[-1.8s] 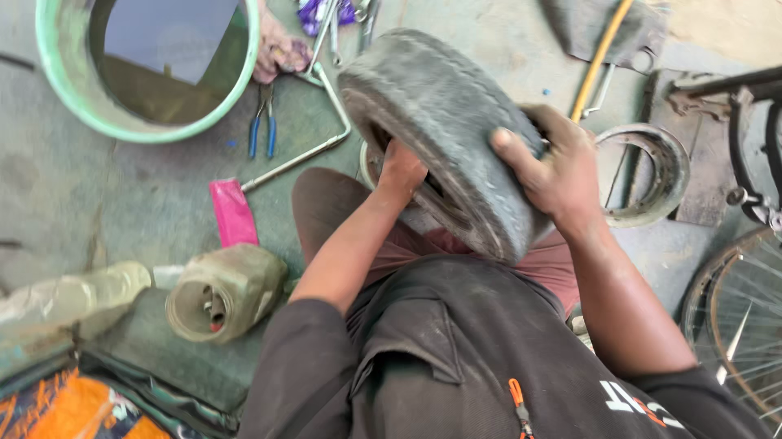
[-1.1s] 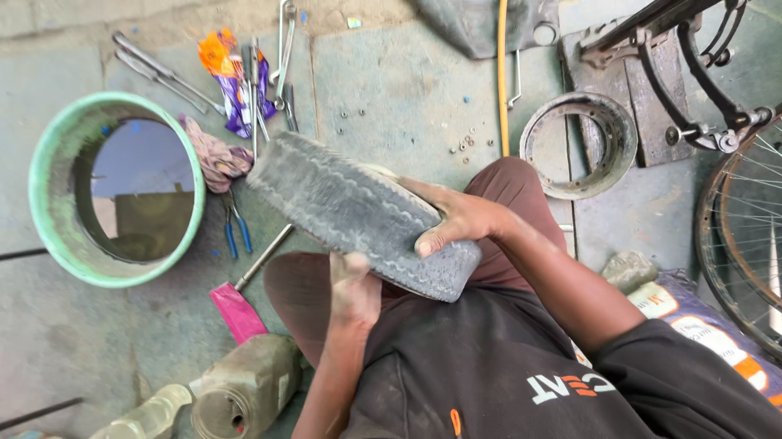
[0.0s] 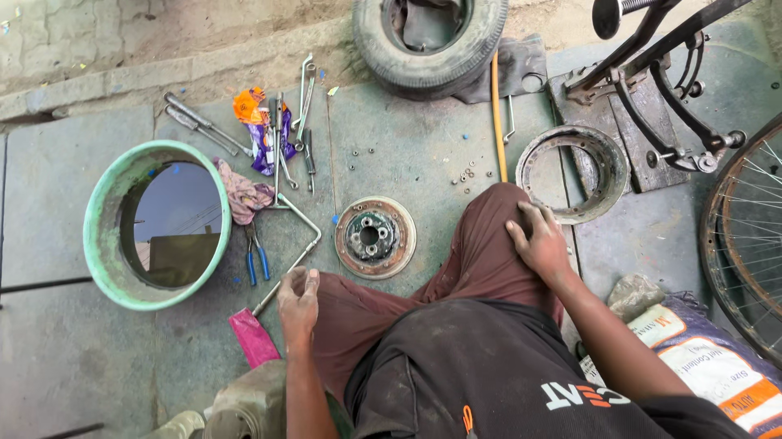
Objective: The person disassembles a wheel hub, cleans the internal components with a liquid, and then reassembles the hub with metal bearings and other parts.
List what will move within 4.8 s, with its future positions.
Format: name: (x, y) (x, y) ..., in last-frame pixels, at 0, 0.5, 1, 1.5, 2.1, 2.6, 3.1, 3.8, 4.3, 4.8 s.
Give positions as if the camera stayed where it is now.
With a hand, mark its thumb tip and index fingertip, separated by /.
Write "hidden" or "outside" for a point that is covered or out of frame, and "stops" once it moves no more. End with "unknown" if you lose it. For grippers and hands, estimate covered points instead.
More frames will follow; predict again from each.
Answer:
grey metal wheel rim half (open ring): (572, 174) (572, 174) (572, 174) (572, 174) (572, 174) (572, 174) (549, 156) (372, 187) (446, 163) (449, 172)
left hand: (314, 272)/(307, 269) (339, 331)/(317, 320) (291, 356)/(262, 333) (261, 341)/(239, 334) (273, 318)/(237, 321) (280, 289)/(251, 287) (271, 292)/(246, 296) (268, 321)/(232, 316) (347, 190)/(339, 186) (350, 182)/(351, 187)
right hand: (510, 225)/(522, 204) (515, 232)/(527, 211) (495, 204)/(482, 199) (536, 208)/(517, 197) (496, 168)/(489, 175) (555, 159)/(554, 164) (560, 178)/(558, 188) (398, 182)/(402, 190) (457, 185)/(455, 192) (459, 189)/(458, 191)

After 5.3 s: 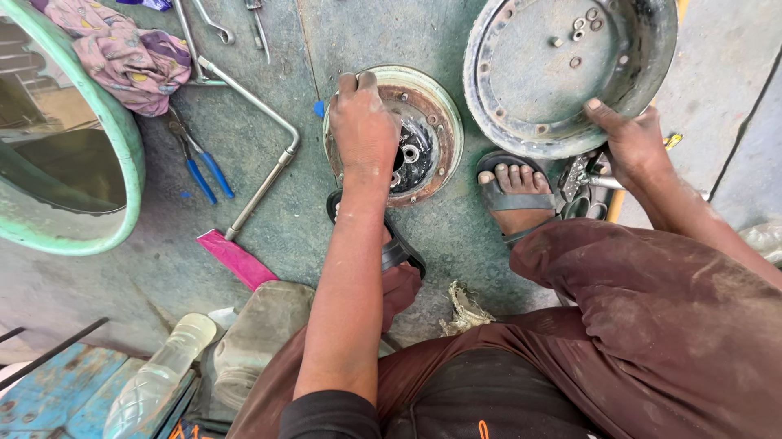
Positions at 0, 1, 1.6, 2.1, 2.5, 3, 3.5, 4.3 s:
grey metal wheel rim half (open ring): (571, 59) (561, 65) (565, 64) (527, 83) (421, 137) (390, 158) (378, 159) (376, 159)
left hand: (377, 107)/(370, 84) (425, 114)/(427, 108) (433, 114)/(440, 106) (300, 147)/(287, 139) (298, 149)/(307, 161) (304, 152)/(304, 165) (302, 171)/(307, 186) (302, 170)/(307, 181)
right hand: (590, 106)/(587, 98) (578, 108)/(579, 105) (582, 107)/(580, 100) (565, 123)/(569, 108) (476, 154)/(481, 151) (438, 158)/(467, 162) (430, 127)/(462, 133) (427, 120)/(457, 130)

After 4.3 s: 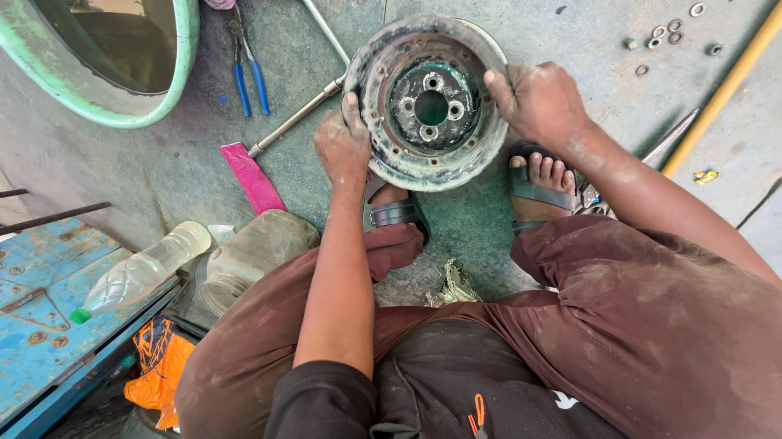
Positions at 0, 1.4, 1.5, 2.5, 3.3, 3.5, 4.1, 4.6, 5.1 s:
grey metal wheel rim half (open ring): (425, 104) (450, 105) (444, 106) (442, 101) (445, 100) (446, 101) (443, 98) (472, 120) (472, 120)
handful of metal nuts and washers: (665, 33) (665, 33) (665, 33) (665, 33) (679, 26) (664, 33) (638, 30) (473, 96) hidden
left hand: (351, 96)/(352, 112) (367, 99)/(367, 109) (368, 101)/(365, 113) (371, 95)/(372, 113) (372, 95)/(373, 113) (373, 97)/(373, 115) (369, 95)/(369, 112) (449, 51)/(484, 77) unknown
right hand: (487, 77)/(513, 97) (481, 100)/(501, 47) (470, 83)/(478, 25) (755, 35)/(745, 29) (701, 31)/(690, 24) (689, 38)/(674, 29) (634, 29)/(631, 27) (499, 113)/(498, 88) (582, 121)/(621, 20)

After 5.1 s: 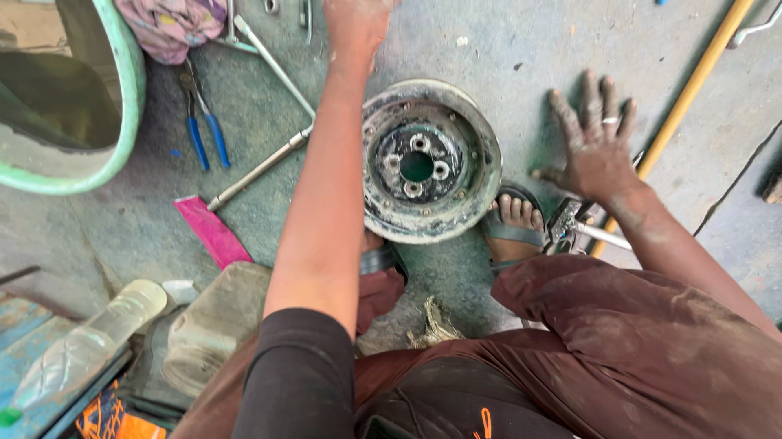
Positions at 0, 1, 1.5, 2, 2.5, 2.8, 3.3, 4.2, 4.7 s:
handful of metal nuts and washers: hidden hidden (364, 87) outside outside (472, 396) (487, 339) hidden hidden
right hand: (533, 175)/(557, 90) (525, 183)/(547, 98) (552, 212)/(585, 145) (687, 341)/(724, 302) outside (460, 326)/(471, 296) (472, 243)/(479, 215) (501, 179)/(496, 173) (502, 170)/(508, 146)

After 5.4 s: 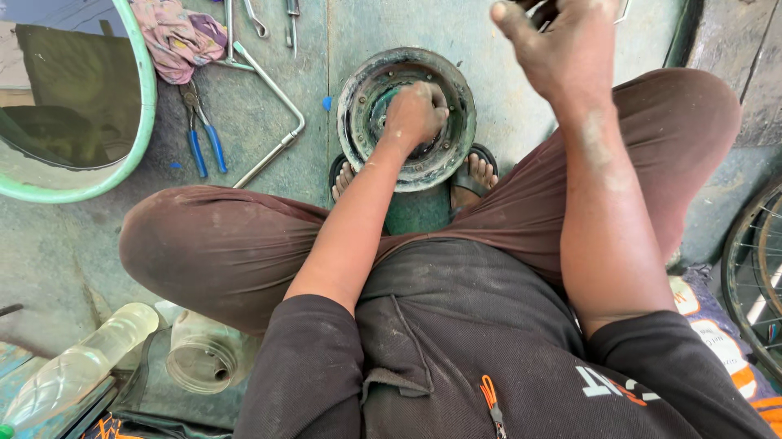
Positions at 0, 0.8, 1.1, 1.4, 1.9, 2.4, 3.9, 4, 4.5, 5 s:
left hand: (445, 116)/(444, 113) (416, 66)/(435, 79) (430, 90)/(440, 71) (417, 70)/(436, 80) (423, 88)/(425, 85) (441, 83)/(430, 82) (396, 61)/(391, 61) (404, 72)/(404, 68) (393, 86)/(405, 80) (397, 79)/(400, 75)
right hand: (500, 17)/(514, 1) (482, 31)/(501, 13) (481, 35)/(496, 16) (476, 42)/(492, 22) (471, 50)/(487, 27) (465, 51)/(480, 29) (472, 55)/(487, 34) (469, 58)/(484, 33) (463, 62)/(481, 37) (463, 65)/(479, 38)

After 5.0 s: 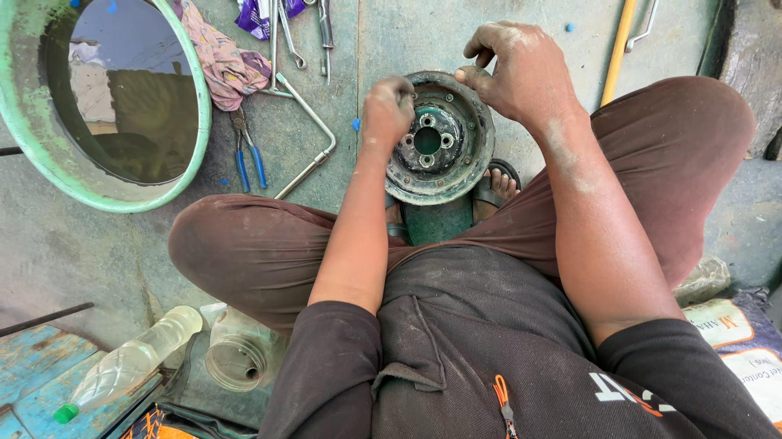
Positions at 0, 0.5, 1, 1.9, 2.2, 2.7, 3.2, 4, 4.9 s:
handful of metal nuts and washers: hidden (431, 96) (421, 147) (322, 90) (373, 96) (379, 99) (382, 101) (384, 99) (373, 94)
left hand: (405, 90)/(409, 86) (392, 50)/(445, 60) (380, 86)/(450, 107) (349, 68)/(352, 85) (395, 87)/(389, 94) (403, 93)/(394, 93) (403, 100)/(393, 98) (404, 95)/(390, 96) (320, 45)/(386, 69)
right hand: (459, 75)/(473, 49) (455, 93)/(440, 70) (441, 143)/(423, 131) (406, 107)/(405, 99) (393, 108)/(398, 92) (385, 117)/(390, 99) (390, 110)/(396, 99) (386, 138)/(386, 114) (391, 122)/(379, 107)

